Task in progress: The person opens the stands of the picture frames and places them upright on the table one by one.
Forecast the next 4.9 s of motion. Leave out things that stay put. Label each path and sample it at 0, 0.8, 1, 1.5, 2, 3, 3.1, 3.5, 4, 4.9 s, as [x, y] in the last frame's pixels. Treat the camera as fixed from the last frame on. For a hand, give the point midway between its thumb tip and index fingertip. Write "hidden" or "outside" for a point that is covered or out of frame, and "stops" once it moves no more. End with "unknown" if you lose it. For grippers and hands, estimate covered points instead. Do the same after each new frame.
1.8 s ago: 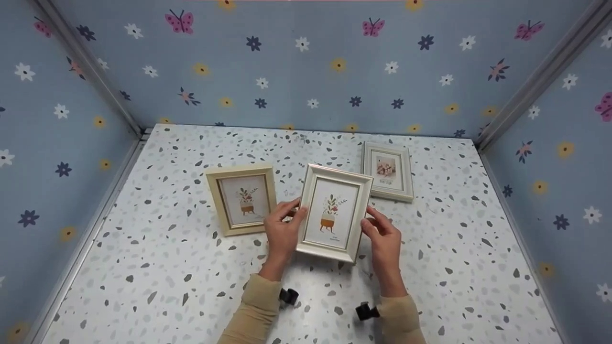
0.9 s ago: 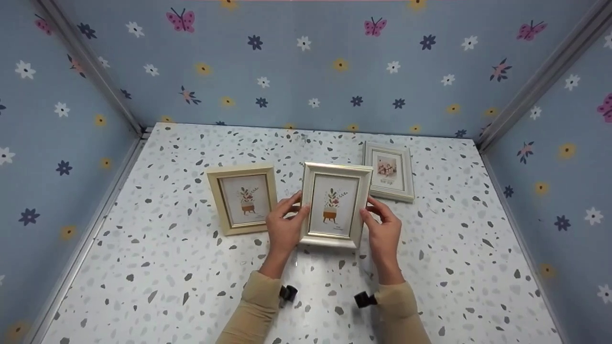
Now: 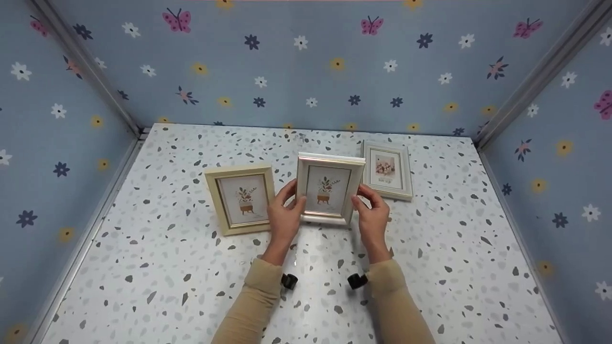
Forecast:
left hand: [294, 184] [295, 189] [294, 188] [292, 192] [311, 204] [356, 211] [357, 210] [364, 207] [371, 205] [369, 194]
right hand: [348, 186] [347, 191] [347, 191] [355, 193] [368, 197] [409, 192] [412, 190] [413, 184] [405, 177] [401, 176]

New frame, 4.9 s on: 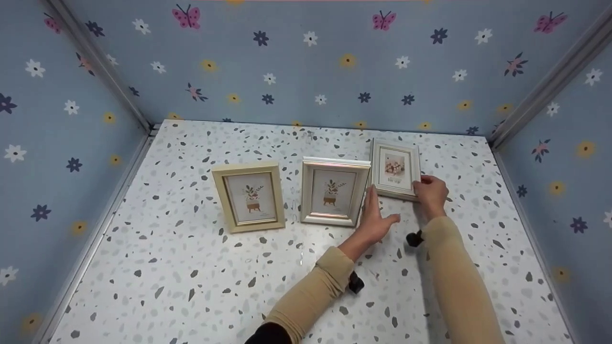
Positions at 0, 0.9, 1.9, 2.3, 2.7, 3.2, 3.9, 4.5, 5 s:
cream picture frame with pink flower print: [395, 169] [398, 168] [417, 167] [424, 176] [425, 181] [427, 188] [428, 195] [430, 200] [439, 203]
left hand: [378, 194] [375, 186] [378, 192] [384, 194] [387, 196] [387, 203] [385, 210] [387, 214] [377, 206]
right hand: [411, 175] [415, 177] [434, 178] [441, 188] [439, 195] [440, 199] [442, 199] [441, 204] [445, 204]

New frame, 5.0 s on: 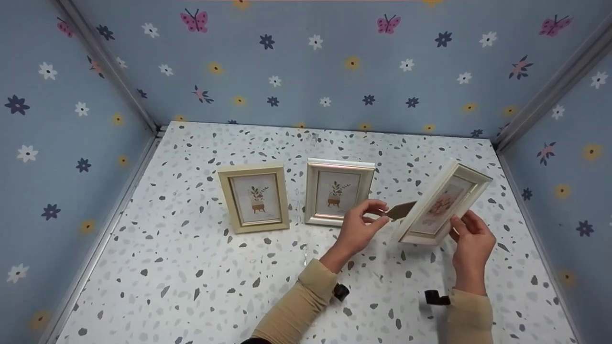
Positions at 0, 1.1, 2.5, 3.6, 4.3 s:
cream picture frame with pink flower print: [443, 204] [439, 224] [443, 231] [437, 217] [430, 211]
left hand: [381, 207] [374, 209] [369, 203] [387, 212] [389, 211]
right hand: [449, 206] [437, 219] [445, 230] [454, 224] [448, 218]

